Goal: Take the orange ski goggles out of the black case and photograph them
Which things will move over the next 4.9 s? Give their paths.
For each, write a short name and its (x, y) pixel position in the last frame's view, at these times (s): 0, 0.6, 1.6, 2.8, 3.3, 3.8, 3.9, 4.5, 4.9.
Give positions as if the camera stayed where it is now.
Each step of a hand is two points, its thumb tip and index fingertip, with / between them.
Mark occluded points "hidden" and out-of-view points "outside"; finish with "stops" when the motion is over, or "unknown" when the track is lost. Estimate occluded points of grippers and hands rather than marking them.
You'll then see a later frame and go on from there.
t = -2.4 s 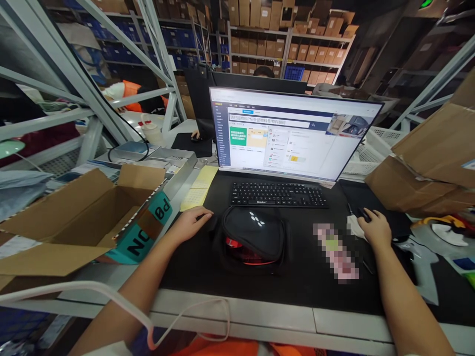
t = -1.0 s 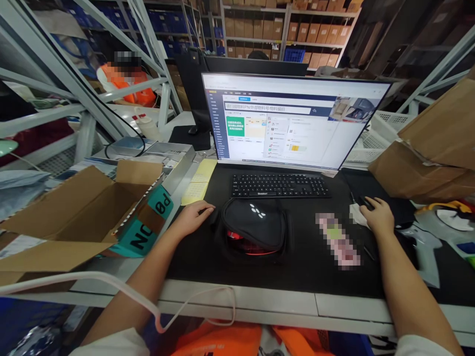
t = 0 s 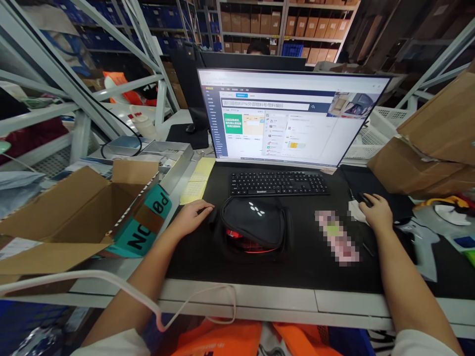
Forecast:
orange ski goggles: (237, 236) (237, 236) (237, 236) (237, 236) (266, 240) (267, 222) (266, 220) (259, 220) (257, 209)
black zippered case: (252, 225) (252, 225) (252, 225) (256, 224) (255, 224) (253, 219) (253, 219) (251, 220) (248, 210)
left hand: (213, 207)/(214, 210) (210, 210)/(214, 198) (213, 220)/(216, 217) (258, 257)/(273, 219) (257, 245)/(269, 207) (255, 234)/(267, 193) (254, 233)/(267, 192) (250, 235)/(264, 199) (242, 225)/(249, 183)
right hand: (362, 202)/(363, 195) (363, 202)/(365, 195) (369, 200)/(376, 194) (371, 201)/(376, 194) (369, 201)/(374, 194) (360, 201)/(366, 194) (362, 200)/(366, 194) (278, 249)/(273, 242) (280, 240)/(274, 235)

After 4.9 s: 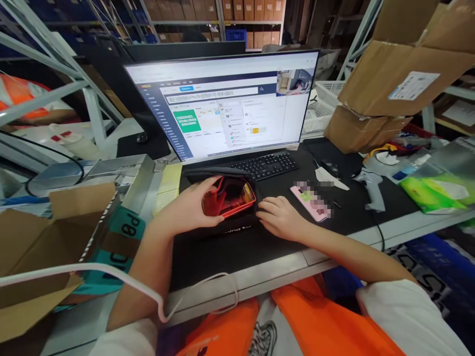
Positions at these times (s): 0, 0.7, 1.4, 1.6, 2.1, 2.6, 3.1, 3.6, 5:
orange ski goggles: (228, 197) (218, 170) (262, 156) (295, 170) (281, 188) (262, 199) (257, 212) (260, 204) (259, 207)
black zippered case: (224, 203) (191, 234) (191, 234) (191, 234) (219, 210) (176, 221) (171, 224) stops
left hand: (221, 218)/(218, 177) (207, 214)/(154, 151) (239, 211)/(196, 151) (268, 220)/(261, 172) (202, 211)/(177, 193) (142, 222)/(127, 202) (247, 239)/(247, 211) (249, 220)/(240, 191) (251, 224)/(244, 196)
right hand: (262, 220)/(255, 217) (236, 234)/(249, 180) (269, 209)/(277, 173) (320, 174)/(312, 168) (301, 186)/(294, 181) (277, 194)/(273, 187) (270, 208)/(258, 201) (264, 197)/(257, 192) (311, 219)/(330, 198)

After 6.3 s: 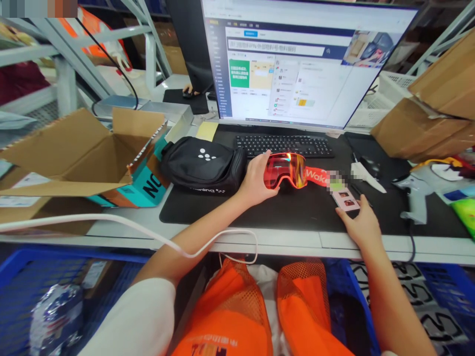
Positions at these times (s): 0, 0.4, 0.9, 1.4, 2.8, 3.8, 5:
left hand: (276, 186)/(269, 149) (278, 192)/(263, 148) (281, 196)/(268, 152) (280, 195)/(263, 151) (277, 192)/(262, 151) (275, 193)/(258, 149) (274, 194)/(258, 151)
right hand: (337, 207)/(362, 196) (337, 207)/(361, 195) (337, 208)/(358, 198) (337, 208)/(358, 198) (350, 208)/(356, 199) (356, 215)/(355, 203) (336, 206)/(341, 196)

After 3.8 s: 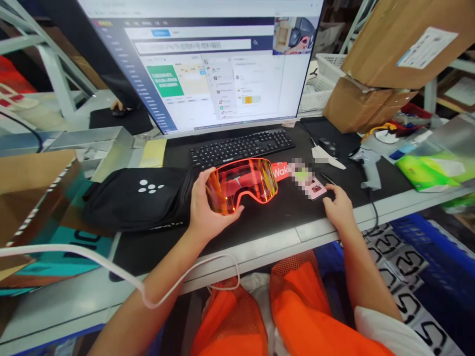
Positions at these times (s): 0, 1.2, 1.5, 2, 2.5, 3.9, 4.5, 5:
orange ski goggles: (242, 185) (241, 185) (241, 183) (240, 185) (240, 185) (243, 186) (244, 178) (245, 175)
smartphone: (308, 180) (306, 179) (306, 180) (320, 176) (313, 167) hidden (276, 192) (281, 189)
left hand: (242, 206)/(203, 171) (241, 207)/(202, 173) (241, 206)/(198, 174) (241, 205)/(209, 170) (241, 203)/(203, 172) (246, 208)/(221, 173) (251, 206)/(222, 174) (249, 203)/(221, 192)
right hand: (326, 199)/(323, 188) (308, 196)/(310, 184) (305, 195)/(315, 176) (335, 189)/(332, 155) (329, 172)/(324, 139) unknown

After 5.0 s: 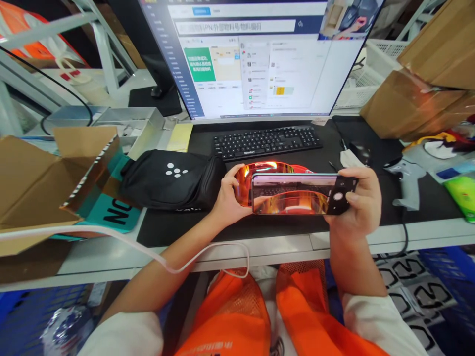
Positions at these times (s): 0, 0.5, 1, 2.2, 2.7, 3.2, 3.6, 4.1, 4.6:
left hand: (265, 201)/(239, 186) (265, 203)/(240, 187) (266, 204)/(241, 187) (265, 202)/(245, 175) (267, 207)/(246, 172) (264, 206)/(243, 188) (264, 207)/(244, 187) (260, 205)/(243, 189) (256, 203)/(241, 190)
right hand: (346, 193)/(338, 177) (337, 196)/(341, 179) stops

